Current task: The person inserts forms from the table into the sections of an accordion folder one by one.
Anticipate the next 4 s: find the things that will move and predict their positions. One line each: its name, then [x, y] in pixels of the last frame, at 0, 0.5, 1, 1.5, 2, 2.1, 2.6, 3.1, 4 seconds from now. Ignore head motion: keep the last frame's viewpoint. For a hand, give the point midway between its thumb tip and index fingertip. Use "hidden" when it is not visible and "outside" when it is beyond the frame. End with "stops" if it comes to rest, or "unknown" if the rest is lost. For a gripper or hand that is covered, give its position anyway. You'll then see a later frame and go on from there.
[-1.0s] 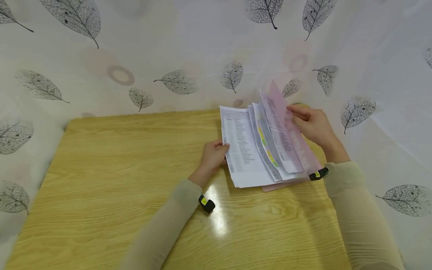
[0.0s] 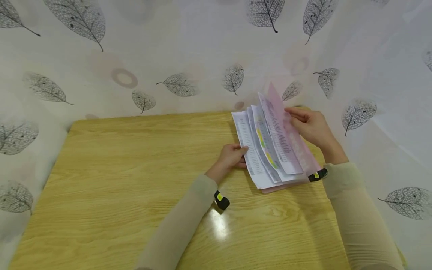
left hand: [248, 148] [242, 148] [246, 147] [251, 148] [252, 148] [252, 148] [247, 146] [223, 147] [167, 132]
right hand: [288, 112] [286, 114] [288, 114] [288, 114] [290, 113] [290, 113] [287, 114] [266, 128] [246, 148]

